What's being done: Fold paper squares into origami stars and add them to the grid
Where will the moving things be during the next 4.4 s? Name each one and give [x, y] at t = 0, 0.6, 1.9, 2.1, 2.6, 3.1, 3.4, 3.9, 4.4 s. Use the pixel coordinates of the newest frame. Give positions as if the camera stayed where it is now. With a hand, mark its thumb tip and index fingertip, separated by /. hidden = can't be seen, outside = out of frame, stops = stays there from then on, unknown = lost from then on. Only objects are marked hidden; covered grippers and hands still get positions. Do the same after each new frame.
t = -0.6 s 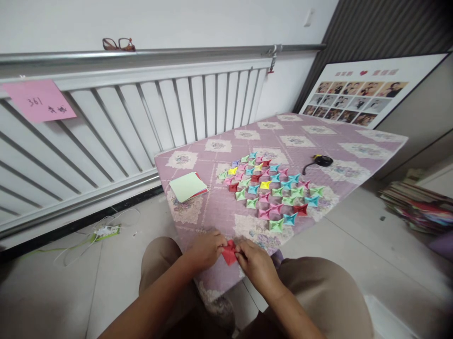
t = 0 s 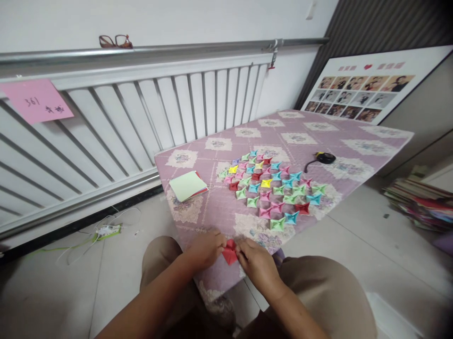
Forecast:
left hand: [221, 246]/[222, 249] [220, 253]/[218, 256] [222, 265]/[225, 255] [223, 267]/[229, 252] [219, 267]/[225, 253] [221, 272]/[230, 258] [220, 275]/[231, 262] [225, 253]/[222, 244] [224, 253]/[224, 245]
right hand: [239, 249]/[238, 255] [240, 256]/[237, 260] [232, 271]/[226, 257] [231, 278]/[227, 258] [242, 288]/[228, 263] [239, 278]/[232, 264] [239, 253]/[239, 247] stops

